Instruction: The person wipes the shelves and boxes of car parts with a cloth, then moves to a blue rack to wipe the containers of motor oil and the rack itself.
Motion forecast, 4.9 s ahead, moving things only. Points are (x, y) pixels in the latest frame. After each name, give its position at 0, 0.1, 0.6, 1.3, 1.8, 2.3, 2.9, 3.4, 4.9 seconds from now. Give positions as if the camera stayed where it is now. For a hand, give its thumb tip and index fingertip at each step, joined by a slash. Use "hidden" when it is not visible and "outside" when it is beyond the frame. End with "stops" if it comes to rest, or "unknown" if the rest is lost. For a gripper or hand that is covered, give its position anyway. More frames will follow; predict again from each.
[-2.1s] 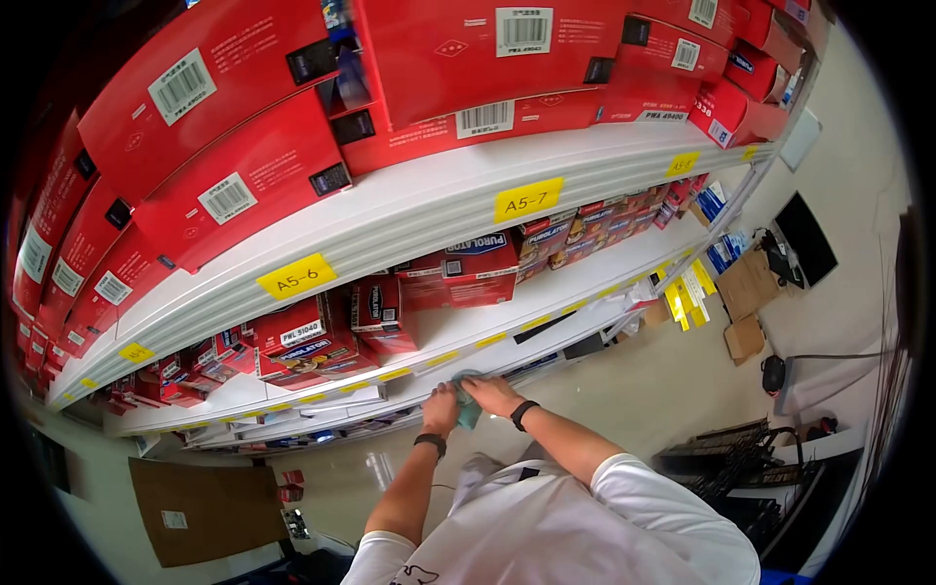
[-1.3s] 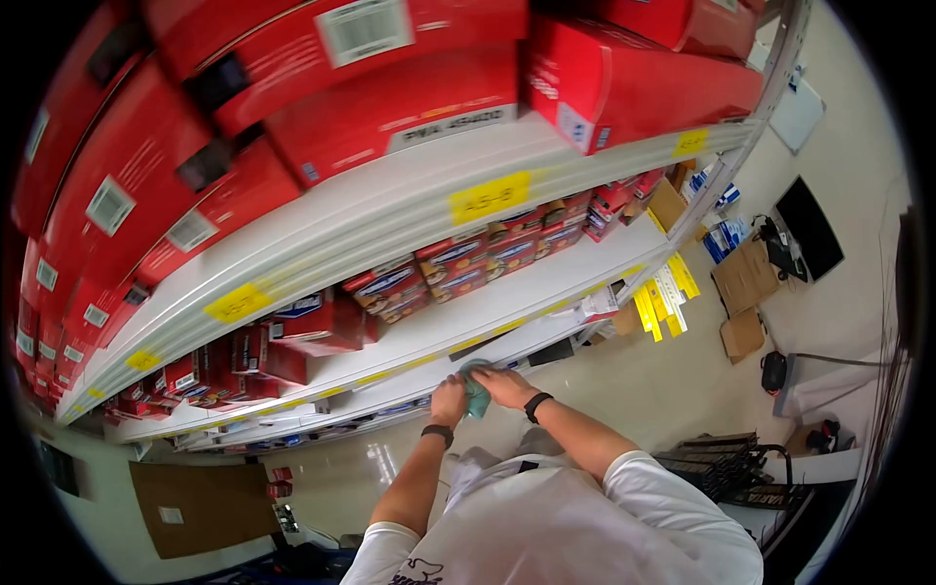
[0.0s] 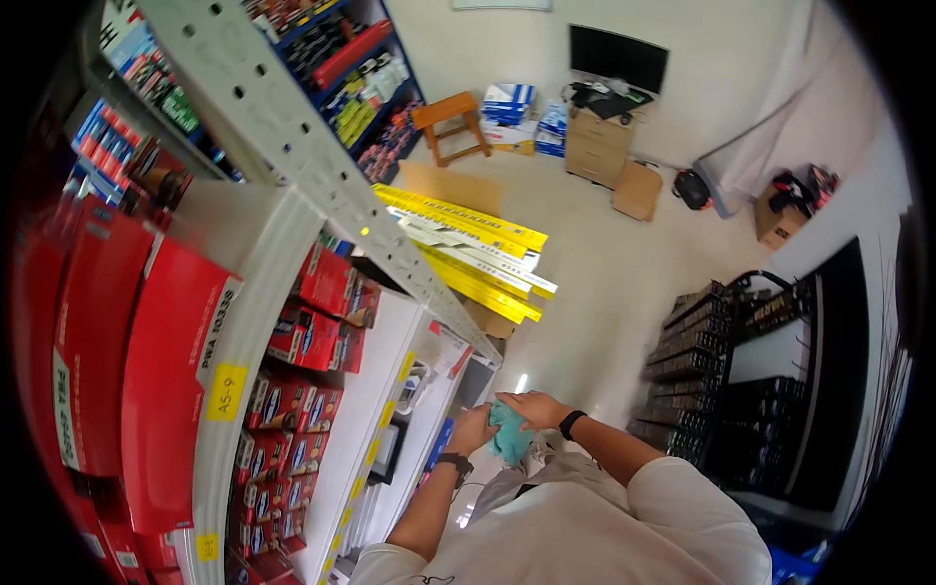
teal cleaning cloth: (509, 433) (517, 431) (573, 429) (654, 427) (668, 446) (659, 480) (660, 500) (660, 512) (666, 521)
left hand: (498, 428)/(490, 410) (507, 424)/(502, 407) (572, 423)/(570, 405) (660, 422)/(672, 407) (670, 445)/(687, 434) (659, 478)/(681, 471) (645, 489)/(686, 495) (656, 496)/(680, 501) (653, 511)/(673, 506)
right hand: (523, 431)/(500, 393) (532, 431)/(514, 389) (585, 440)/(587, 398) (648, 438)/(680, 407) (655, 460)/(692, 441) (642, 492)/(680, 483) (651, 504)/(685, 508) (646, 521)/(676, 527) (649, 533)/(681, 535)

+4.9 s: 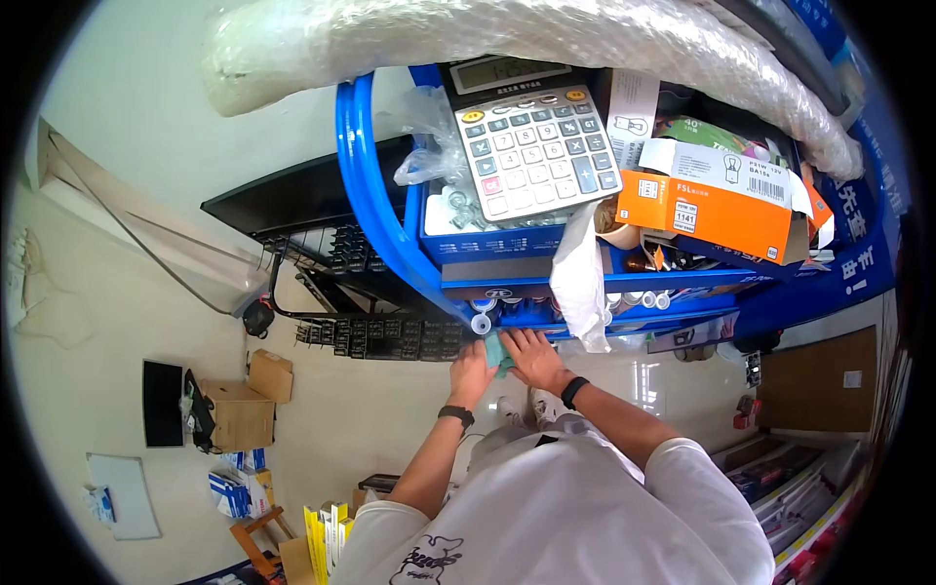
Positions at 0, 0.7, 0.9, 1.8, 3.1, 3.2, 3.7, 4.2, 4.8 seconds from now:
teal cleaning cloth: (497, 352) (524, 344) (539, 344) (631, 340) (645, 332) (645, 333) (651, 337) (672, 337) (705, 330)
left hand: (494, 366)/(481, 349) (512, 360)/(508, 337) (525, 358)/(522, 335) (616, 365)/(623, 333) (631, 347)/(639, 319) (633, 340)/(641, 316) (635, 330)/(650, 307) (656, 329)/(667, 308) (688, 329)/(703, 303)
right hand: (512, 370)/(504, 333) (542, 345)/(541, 337) (555, 347)/(556, 337) (642, 358)/(649, 326) (653, 341)/(652, 313) (650, 339)/(649, 313) (657, 335)/(654, 315) (678, 332)/(675, 310) (713, 324)/(709, 306)

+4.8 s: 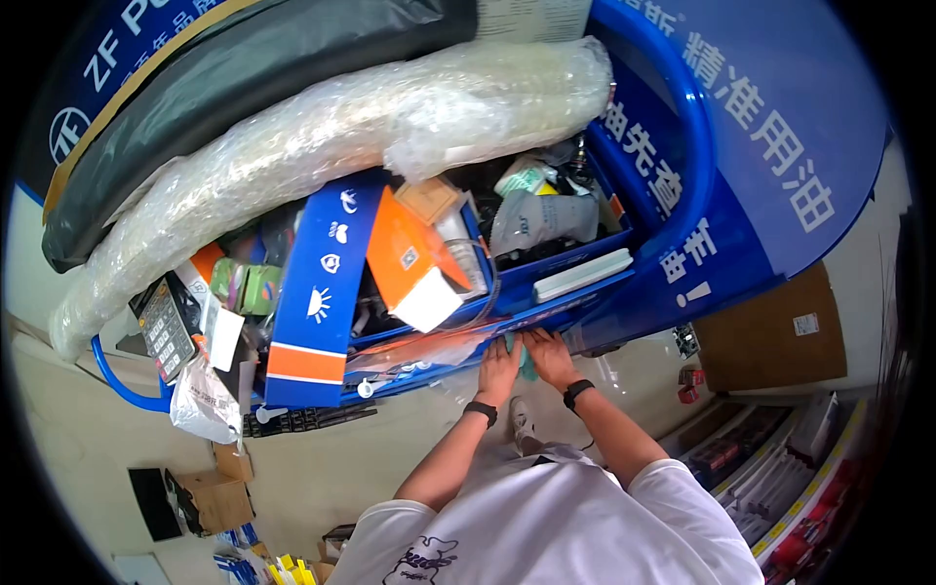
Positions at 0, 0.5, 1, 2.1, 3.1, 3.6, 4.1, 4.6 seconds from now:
teal cleaning cloth: (526, 361) (547, 345) (530, 350) (579, 391) (637, 336) (608, 346) (590, 356) (587, 368)
left hand: (510, 362)/(515, 333) (537, 345)/(545, 326) (524, 362)/(527, 328) (557, 402)/(576, 381) (616, 342)/(638, 311) (593, 349)/(608, 323) (583, 354)/(591, 333) (571, 380)/(587, 346)
right hand: (535, 353)/(523, 335) (560, 344)/(554, 327) (532, 355)/(533, 331) (579, 417)/(600, 390) (639, 368)/(645, 340) (616, 373)/(615, 346) (600, 373)/(598, 350) (602, 380)/(599, 358)

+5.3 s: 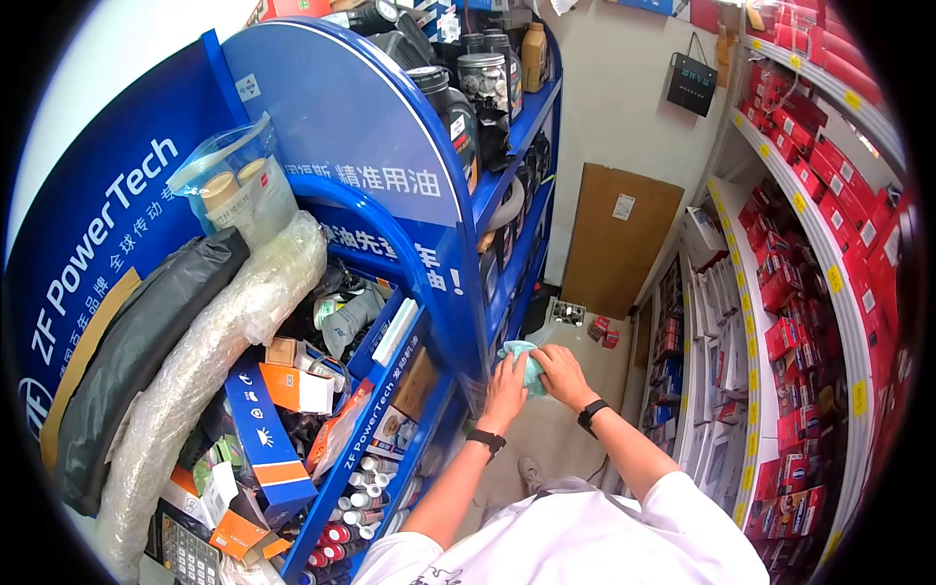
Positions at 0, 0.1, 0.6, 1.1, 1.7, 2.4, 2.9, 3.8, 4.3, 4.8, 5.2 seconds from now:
teal cleaning cloth: (525, 366) (526, 363) (523, 343) (512, 316) (517, 312) (529, 296) (523, 296) (530, 293) (539, 269) (534, 266) (529, 280)
left hand: (523, 388)/(523, 353) (523, 386)/(521, 350) (525, 364)/(522, 331) (511, 334)/(507, 308) (504, 318)/(498, 302) (515, 287)/(510, 278) (514, 303)/(507, 284) (515, 288)/(512, 281) (523, 265)/(520, 259) (537, 279)/(523, 251) (528, 292)/(517, 265)
right hand: (544, 373)/(533, 353) (544, 372)/(532, 352) (541, 354)/(532, 333) (529, 321)/(516, 304) (523, 310)/(509, 294) (531, 291)/(514, 275) (532, 301)/(512, 283) (529, 293)/(513, 276) (539, 264)/(524, 252) (534, 263)/(522, 254) (537, 278)/(518, 264)

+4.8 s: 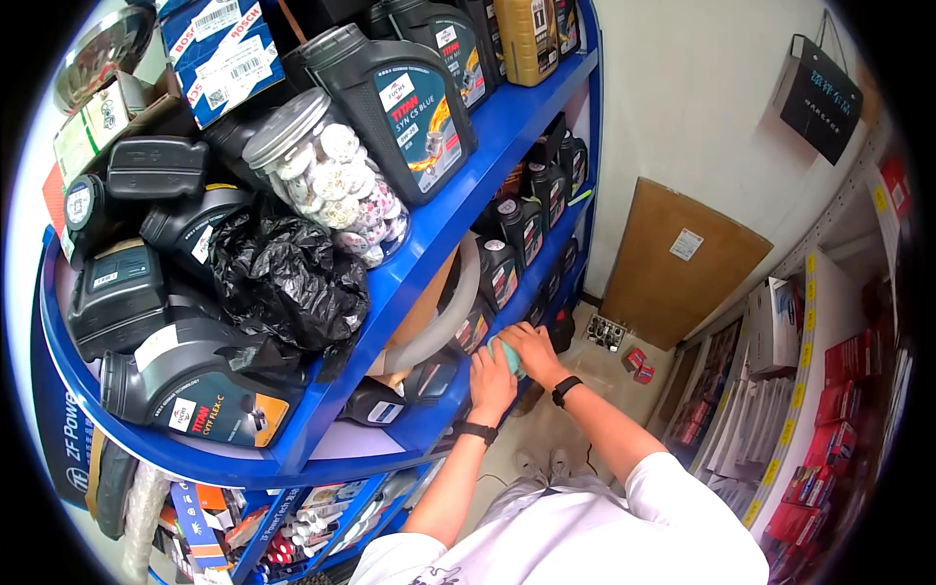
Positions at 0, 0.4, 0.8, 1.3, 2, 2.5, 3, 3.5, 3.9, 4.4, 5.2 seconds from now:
teal cleaning cloth: (510, 357) (497, 377) (489, 389) (491, 389) (520, 339) (540, 314) (538, 314) (524, 335) (505, 364) (495, 380) (536, 329)
left hand: (510, 375)/(495, 340) (492, 391)/(482, 359) (476, 401)/(470, 371) (476, 395)/(473, 369) (507, 351)/(503, 322) (525, 316)/(523, 291) (525, 326)/(524, 292) (517, 349)/(510, 316) (497, 377)/(490, 344) (486, 396)/(480, 361) (522, 329)/(518, 302)
right hand: (515, 349)/(500, 334) (512, 372)/(488, 351) (502, 383)/(480, 365) (498, 384)/(480, 366) (526, 337)/(510, 321) (543, 304)/(528, 290) (544, 309)/(529, 291) (533, 335)/(514, 313) (519, 359)/(496, 339) (509, 372)/(487, 354) (545, 322)/(524, 299)

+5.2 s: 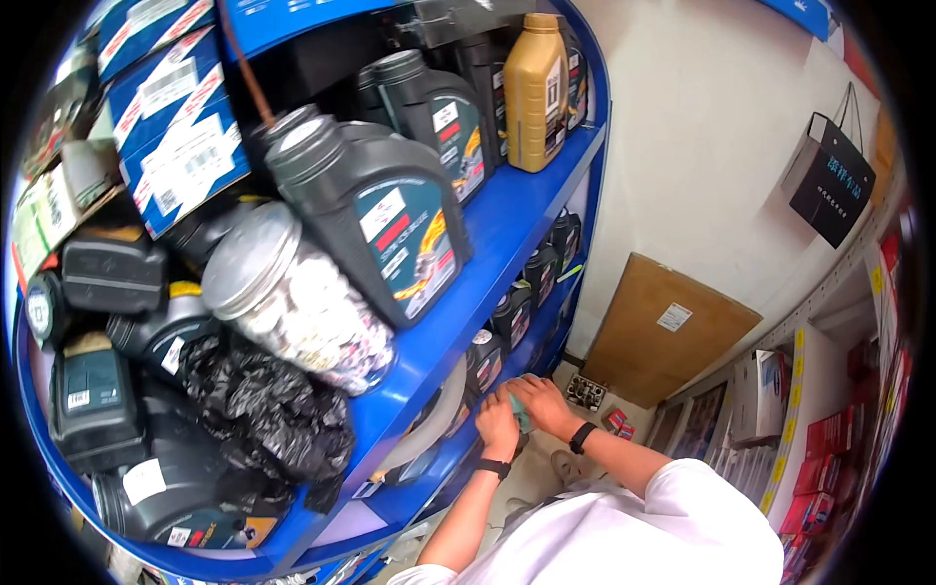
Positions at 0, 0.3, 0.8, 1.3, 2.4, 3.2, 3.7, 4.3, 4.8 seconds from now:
teal cleaning cloth: (519, 414) (531, 389) (553, 353) (572, 320) (540, 373) (487, 449) (461, 484) (456, 490) (448, 496)
left hand: (504, 413)/(502, 387) (517, 394)/(514, 369) (539, 358)/(538, 333) (555, 326)/(556, 301) (524, 383)/(521, 350) (475, 460)/(468, 430) (451, 493)/(442, 466) (448, 500)/(437, 471) (445, 512)/(427, 484)
right hand: (528, 407)/(508, 385) (541, 385)/(522, 367) (560, 346)/(544, 331) (579, 312)/(564, 299) (550, 368)/(530, 350) (499, 443)/(478, 431) (475, 476)/(451, 465) (473, 480)/(445, 470) (468, 491)/(437, 481)

